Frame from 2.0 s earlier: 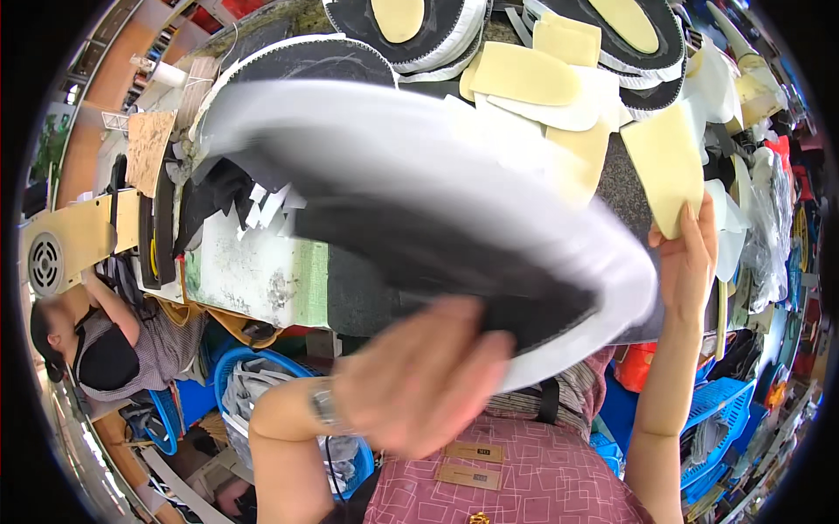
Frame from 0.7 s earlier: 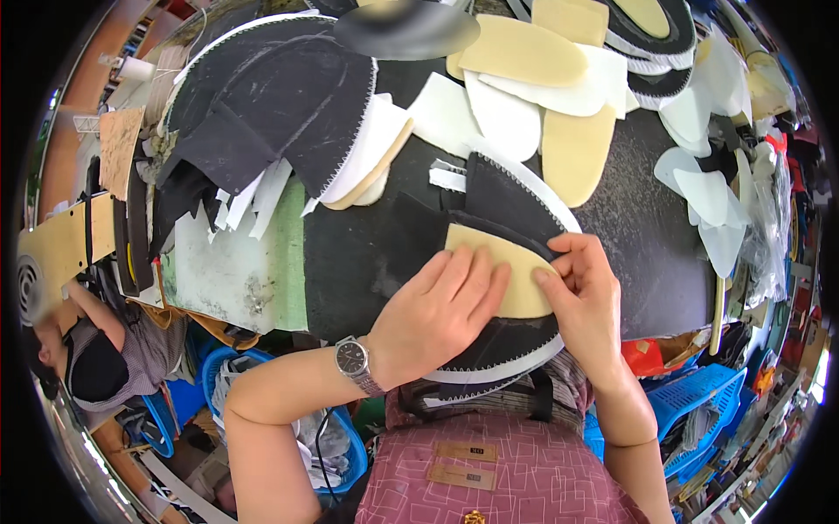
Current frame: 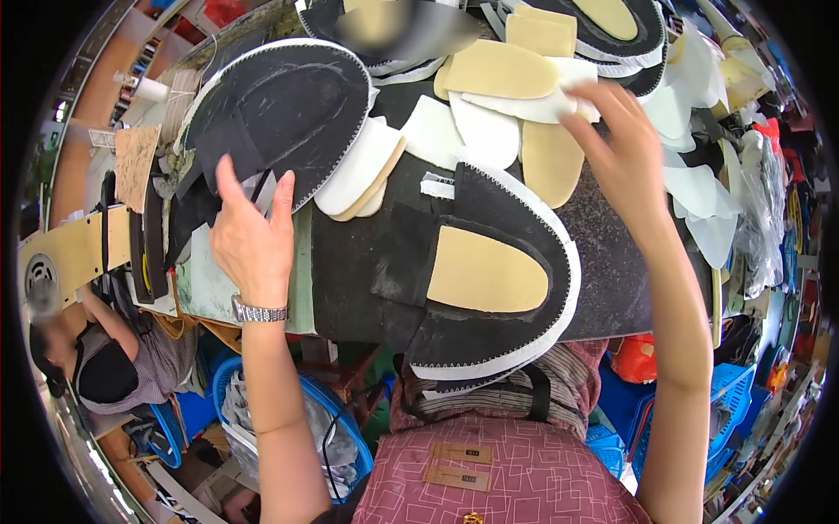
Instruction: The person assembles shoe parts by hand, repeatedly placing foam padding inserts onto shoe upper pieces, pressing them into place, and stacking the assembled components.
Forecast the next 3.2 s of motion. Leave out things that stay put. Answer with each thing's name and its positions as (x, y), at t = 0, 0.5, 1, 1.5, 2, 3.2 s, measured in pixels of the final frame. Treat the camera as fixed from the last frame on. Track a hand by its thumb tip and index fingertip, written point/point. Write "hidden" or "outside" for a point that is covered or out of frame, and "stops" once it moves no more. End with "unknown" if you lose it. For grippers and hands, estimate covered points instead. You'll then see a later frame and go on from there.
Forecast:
black shoe upper with white trim: (278, 118) (261, 149) (491, 283) (486, 274) (486, 274) (499, 260)
yellow foam insert: (501, 69) (489, 67) (613, 28) (606, 23) (513, 348) (498, 284)
white foam insert: (485, 134) (485, 134) (477, 120) (470, 108) (473, 123) (473, 123)
left hand: (288, 179)/(231, 162) (171, 182)/(157, 155) (409, 304)/(419, 275) (517, 170)/(504, 139) (437, 350)/(465, 327) (468, 338)/(496, 289)
right hand: (565, 122)/(573, 92) (526, 93)/(536, 81) (598, 51)/(598, 40) (640, 40)/(628, 29) (577, 368)/(575, 360) (539, 303)/(543, 281)

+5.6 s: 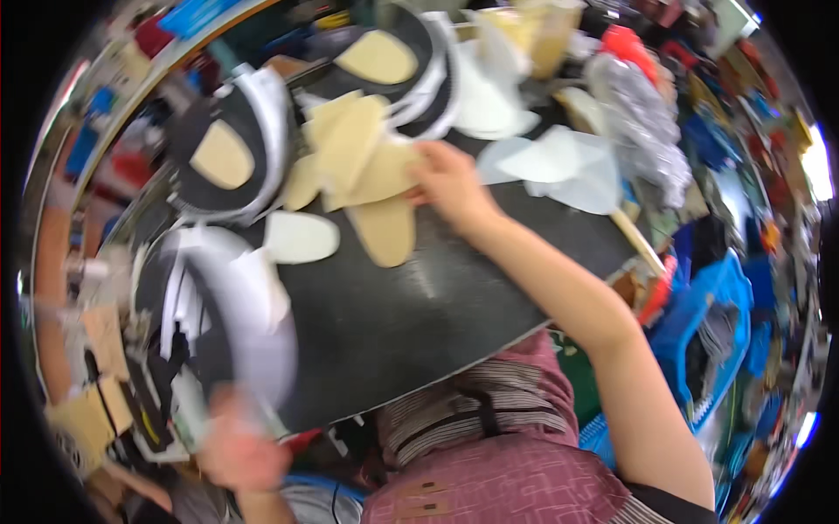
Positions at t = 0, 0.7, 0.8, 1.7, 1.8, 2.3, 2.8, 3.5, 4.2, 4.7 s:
black shoe upper with white trim: (236, 321) (453, 358) (453, 358) (364, 335) (365, 333) (373, 333) (375, 330) (375, 331) hidden hidden
yellow foam insert: (380, 170) (356, 259) (373, 254) (403, 353) (401, 347) (398, 352) (385, 345) (387, 345) hidden hidden
black shoe upper with white trim: hidden hidden hidden (150, 305) (150, 305) (150, 305) (150, 305) (139, 289) (352, 333) (370, 338)
yellow foam insert: (385, 231) (385, 231) (385, 231) (385, 231) (385, 231) (385, 231) (385, 231) (375, 189) (397, 362) (385, 356)
yellow foam insert: hidden hidden (248, 270) (210, 271) stops
right hand: (404, 166)/(398, 157) (418, 253)/(411, 246) (435, 258)/(430, 249) (435, 343)/(433, 314) (432, 340)/(433, 311) (426, 342)/(429, 320) (406, 333)/(409, 328) (379, 193)/(368, 184) (441, 371)/(414, 323) (421, 345)/(417, 313)

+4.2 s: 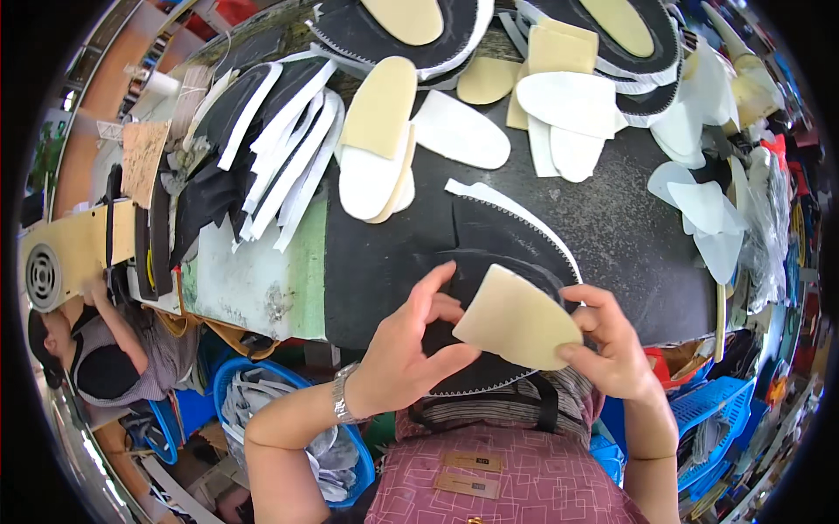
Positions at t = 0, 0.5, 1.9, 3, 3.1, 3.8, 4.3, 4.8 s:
yellow foam insert: (516, 320) (504, 306) (504, 299) hidden hidden hidden hidden hidden
black shoe upper with white trim: (236, 107) (236, 107) (233, 114) (517, 269) (517, 277) (508, 277) (514, 288) hidden
yellow and white foam insert: (566, 102) (566, 102) (576, 111) (530, 329) (528, 317) (528, 298) (524, 298) hidden
black shoe upper with white trim: hidden hidden hidden (310, 137) (310, 137) (310, 137) (310, 137) (532, 287)
yellow and white foam insert: (577, 155) (577, 155) (577, 155) (577, 155) (577, 155) (577, 155) (577, 155) (607, 123)
left hand: (474, 347)/(451, 267) (460, 316)/(454, 250) (263, 118)/(246, 97) (488, 381)/(462, 288) (492, 348)/(462, 268) (489, 325)/(520, 293) (387, 191)/(376, 119) (493, 392)/(518, 374)
right hand: (560, 353)/(562, 292) (546, 315)/(560, 281) (570, 122)/(558, 104) (571, 331)/(564, 314) (562, 324)/(559, 307) (555, 302)/(574, 270) (605, 247)/(622, 205) (620, 137)/(611, 130)

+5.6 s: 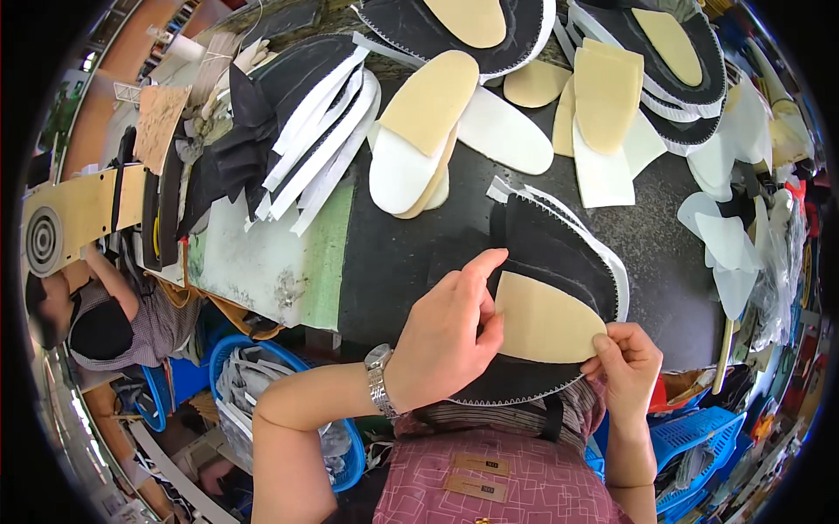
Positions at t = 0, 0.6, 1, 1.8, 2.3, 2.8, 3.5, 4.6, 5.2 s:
black shoe upper with white trim: (537, 295) (535, 297) (532, 291) outside (456, 9) stops
yellow and white foam insert: (548, 321) (535, 312) (532, 305) outside outside stops
black shoe upper with white trim: (288, 92) (288, 92) (288, 92) (288, 92) (222, 67) (542, 288) (545, 293) (541, 291) (562, 301)
yellow foam insert: (430, 101) (430, 101) (430, 101) (430, 101) (430, 101) (516, 108) (547, 325) (538, 320) (570, 318)
left hand: (492, 317)/(495, 258) (501, 335)/(529, 315) (498, 335)/(557, 311) (321, 121)/(303, 83) (200, 116)/(206, 109) (506, 407)/(520, 360) (498, 314)/(500, 288) (493, 397)/(556, 352) (319, 115)/(303, 94)
right hand: (596, 337)/(594, 334) (581, 317)/(583, 324) (576, 320)/(598, 324) outside (436, 113)/(389, 78) (538, 77)/(514, 59) (564, 317)/(571, 299) (571, 342)/(581, 329) (604, 109)/(618, 89)

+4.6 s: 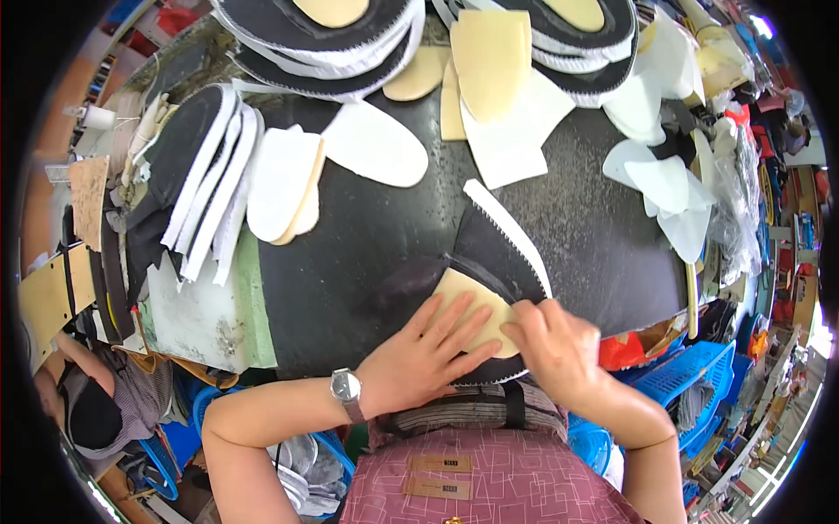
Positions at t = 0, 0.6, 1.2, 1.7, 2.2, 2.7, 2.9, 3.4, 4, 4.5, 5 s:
black shoe upper with white trim: (472, 282) (494, 288) hidden hidden hidden hidden hidden hidden hidden hidden hidden
yellow foam insert: (475, 312) (507, 303) hidden hidden hidden hidden hidden hidden hidden hidden hidden
black shoe upper with white trim: (184, 155) (184, 148) (500, 283) (509, 289) (492, 291) (499, 281) (502, 282) (499, 278) (505, 291) (505, 291) hidden
yellow foam insert: hidden hidden (542, 142) (596, 147) (514, 315) (509, 306) (513, 305) (505, 301) (509, 306) (509, 306) hidden
black shoe upper with white trim: hidden hidden (184, 163) (184, 163) (184, 163) (184, 163) (184, 163) (184, 163) (184, 163) (199, 170) (492, 294)
yellow foam insert: hidden hidden hidden (508, 122) (508, 122) (508, 122) (508, 122) (508, 122) (503, 124) (532, 110) (601, 185)
left hand: (451, 397)/(500, 342) (210, 164)/(194, 147) (485, 388)/(495, 354) (477, 407)/(500, 353) (471, 402)/(451, 331) (493, 402)/(489, 314) (497, 390)/(492, 296) (493, 383)/(526, 307) (491, 376)/(504, 276) (177, 172)/(173, 180) (478, 412)/(485, 376)
right hand: (513, 328)/(520, 313) (497, 77)/(507, 52) (562, 137)/(568, 129) (614, 152)/(593, 138) (545, 305)/(544, 295) (533, 299)/(532, 287) (546, 300)/(548, 281) (544, 298)/(554, 298) (545, 148)/(557, 131) (557, 116)/(555, 102) (638, 233)/(628, 211)

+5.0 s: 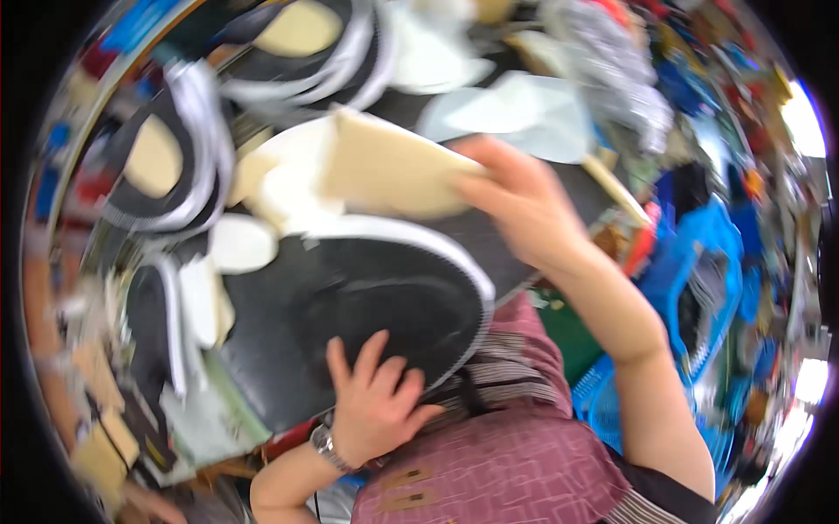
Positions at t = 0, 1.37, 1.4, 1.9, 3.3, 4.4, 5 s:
black shoe upper with white trim: (380, 308) (399, 291) (399, 291) (392, 298) (157, 167) stops
yellow foam insert: (393, 168) (407, 309) (407, 308) (420, 314) (157, 151) stops
black shoe upper with white trim: (151, 321) (151, 321) (151, 321) (151, 321) (144, 319) (342, 294) (344, 290)
yellow and white foam insert: (299, 203) (299, 203) (299, 203) (299, 203) (333, 207) (477, 182) (382, 286)
left hand: (432, 411)/(414, 378) (441, 385)/(412, 319) (443, 384)/(416, 317) (459, 389)/(434, 324) (144, 347)/(155, 353) (257, 160)/(203, 137) (374, 371)/(342, 346)
right hand: (452, 183)/(441, 168) (442, 296)/(444, 283) (441, 296)/(443, 282) (419, 298)/(402, 239) (317, 200)/(303, 175) (524, 175)/(514, 157) (428, 261)/(425, 254)

